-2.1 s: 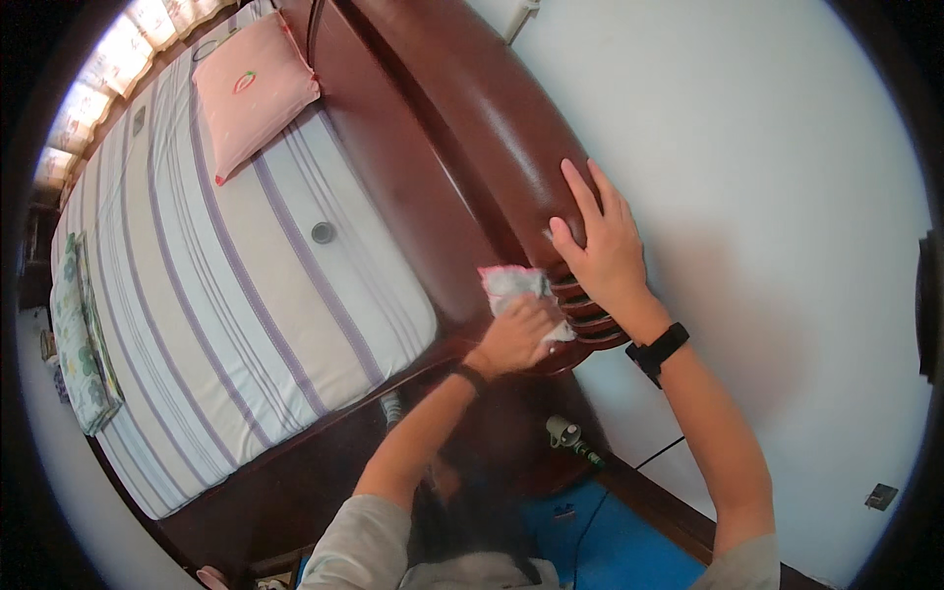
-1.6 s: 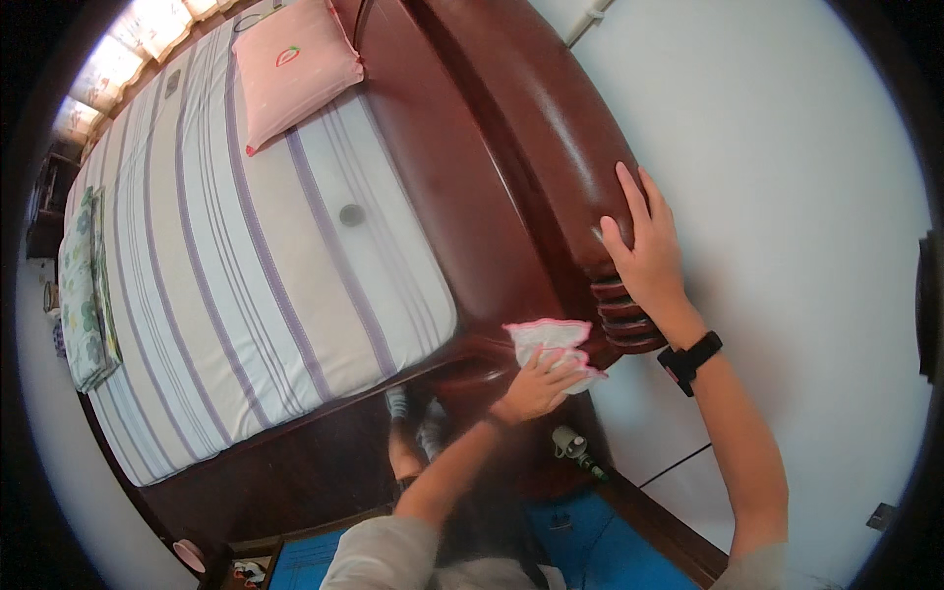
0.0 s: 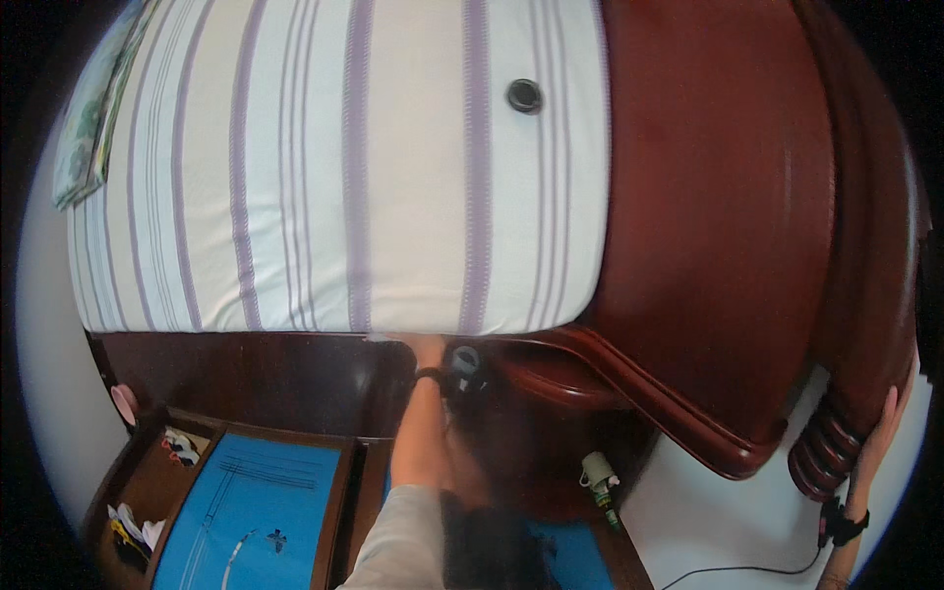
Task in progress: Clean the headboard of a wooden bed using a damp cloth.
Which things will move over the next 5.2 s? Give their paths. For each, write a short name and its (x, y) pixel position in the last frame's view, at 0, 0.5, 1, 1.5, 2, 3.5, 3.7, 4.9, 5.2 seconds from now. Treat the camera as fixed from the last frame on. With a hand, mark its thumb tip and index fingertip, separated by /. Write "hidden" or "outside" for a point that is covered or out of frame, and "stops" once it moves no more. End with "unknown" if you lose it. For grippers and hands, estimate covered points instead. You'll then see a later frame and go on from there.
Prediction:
white cloth with pink trim: (401, 338) (272, 342) (397, 342) (571, 336) (722, 328) outside outside (740, 309) (731, 380)
left hand: (431, 313)/(420, 306) (301, 317)/(286, 307) (540, 335)/(534, 325) (597, 339)/(589, 326) (747, 390)/(756, 340) unknown

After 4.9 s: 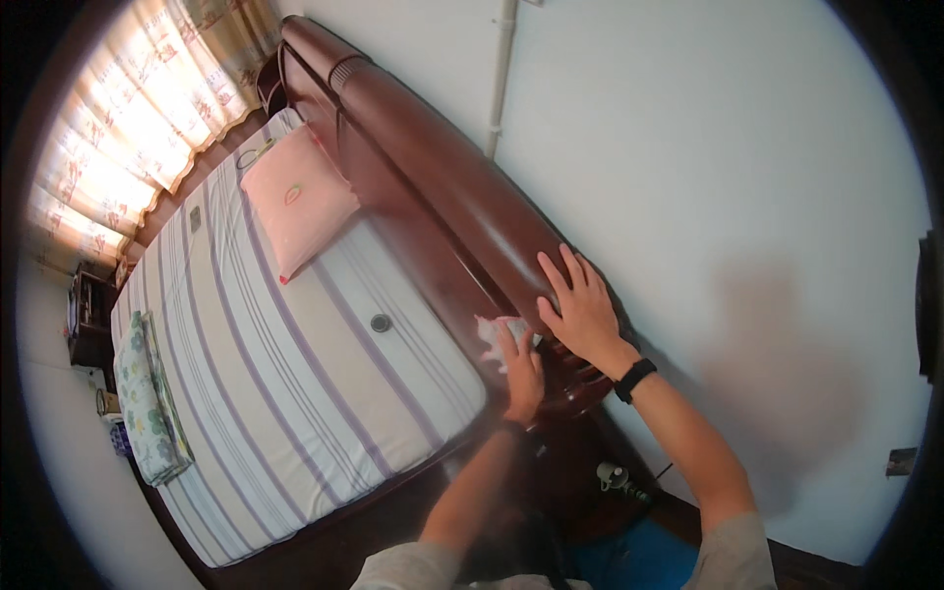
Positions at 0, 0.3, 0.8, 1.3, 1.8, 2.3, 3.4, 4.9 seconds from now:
white cloth with pink trim: (503, 341) (530, 372) (541, 407) (562, 451) (567, 385) (570, 384) (561, 377) (593, 333)
left hand: (533, 351)/(529, 324) (543, 392)/(553, 367) (535, 397)/(535, 375) (562, 471)/(578, 447) (577, 366)/(600, 366) (567, 364)/(567, 362) (567, 338)/(573, 343) (558, 377)/(618, 355)

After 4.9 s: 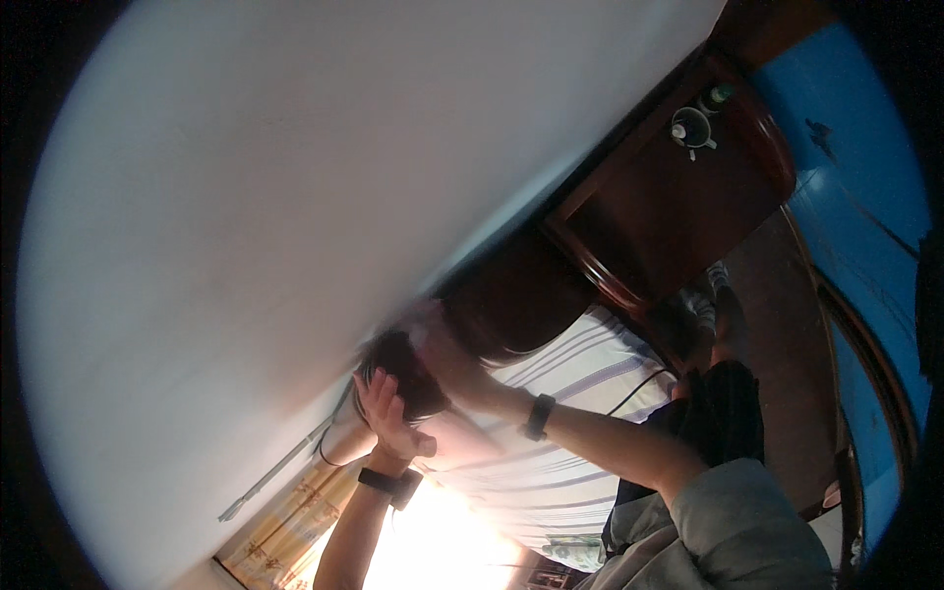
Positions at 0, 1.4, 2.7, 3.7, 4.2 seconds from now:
white cloth with pink trim: (422, 322) (441, 340) (471, 407) (466, 301) (440, 317)
left hand: (436, 443)/(392, 390) (434, 412)/(408, 370) (431, 417)/(400, 365) (437, 406)/(420, 365) (426, 384)/(423, 361)
right hand: (416, 352)/(406, 320) (453, 345)/(411, 348) (462, 397)/(452, 384) (465, 322)/(457, 291) (445, 322)/(439, 309)

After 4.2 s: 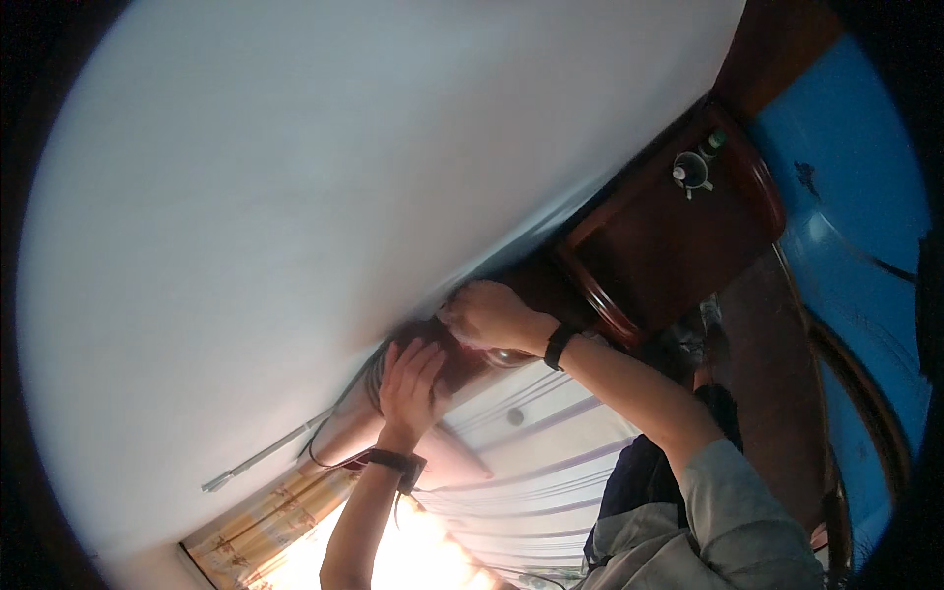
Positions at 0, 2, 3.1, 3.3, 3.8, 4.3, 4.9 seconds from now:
white cloth with pink trim: (454, 319) (542, 327) (572, 318) (537, 293) (547, 319) (588, 334) (574, 334)
left hand: (438, 374)/(440, 350) (428, 386)/(423, 360) (426, 392)/(421, 368) (427, 392)/(421, 369) (423, 390)/(417, 367) (433, 388)/(428, 362) (457, 343)/(461, 313)
right hand: (459, 323)/(454, 312) (543, 336)/(541, 307) (567, 301)/(570, 290) (536, 313)/(532, 298) (529, 345)/(542, 310) (561, 322)/(556, 321) (571, 359)/(558, 346)

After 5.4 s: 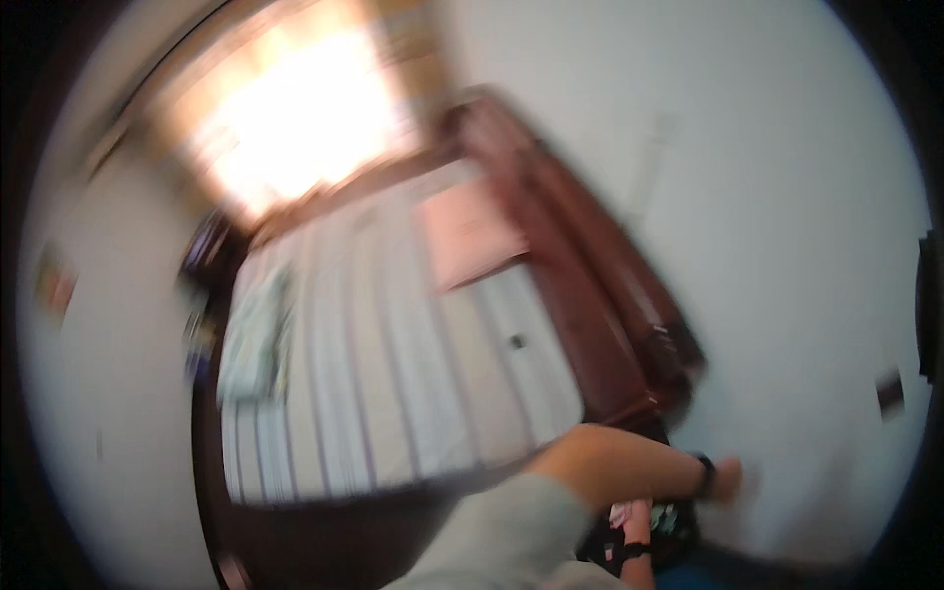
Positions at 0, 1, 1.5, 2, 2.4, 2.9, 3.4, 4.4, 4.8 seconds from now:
white cloth with pink trim: (624, 515) (393, 489) (235, 510) (195, 530) (174, 520) (176, 534) (185, 571) outside outside
left hand: (711, 489)/(716, 482) (380, 507)/(380, 506) (227, 526)/(226, 516) (189, 540)/(188, 537) (174, 545)/(166, 535) (189, 571)/(192, 573) (189, 575)/(195, 574) outside outside
right hand: (626, 476)/(625, 466) (381, 485)/(379, 485) (229, 481)/(227, 492) (190, 509)/(198, 519) (165, 505)/(174, 514) (168, 527)/(175, 534) (184, 570)/(190, 574) outside outside

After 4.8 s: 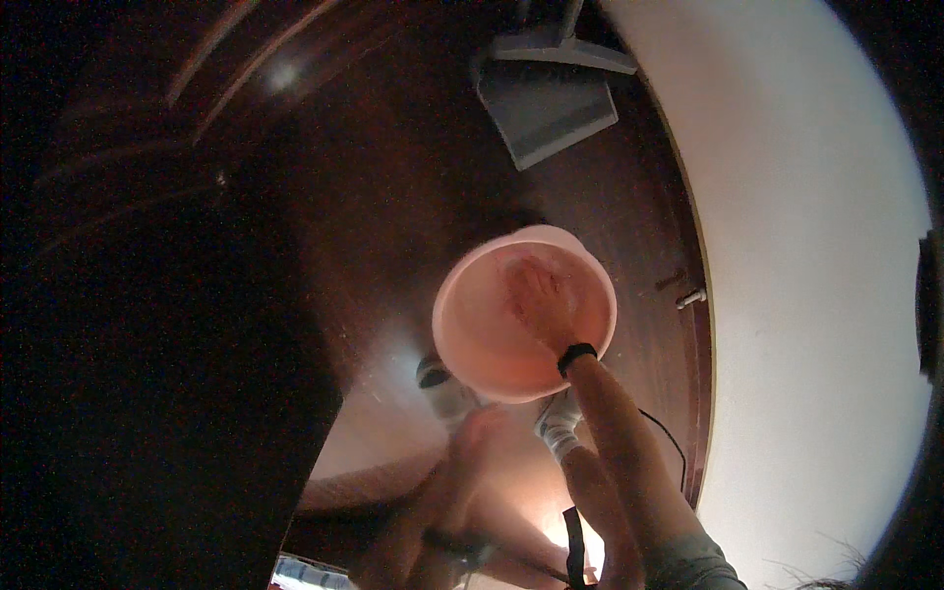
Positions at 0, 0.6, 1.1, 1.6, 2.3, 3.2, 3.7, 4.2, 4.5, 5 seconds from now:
white cloth with pink trim: (534, 286) (557, 329) (484, 383) (538, 353) (465, 353) (523, 310) (508, 355) (559, 510) outside outside
left hand: (489, 419)/(489, 407) (508, 388)/(507, 374) (472, 361)/(476, 353) (525, 349)/(526, 341) (455, 381)/(436, 355) (480, 360)/(470, 336) (440, 384)/(439, 361) (468, 512)/(468, 490) outside/(586, 573) outside
right hand: (520, 295)/(511, 271) (546, 305)/(543, 297) (485, 376)/(477, 363) (541, 323)/(533, 304) (466, 329)/(447, 325) (526, 290)/(526, 297) (488, 336)/(497, 343) (545, 445)/(528, 438) outside unknown

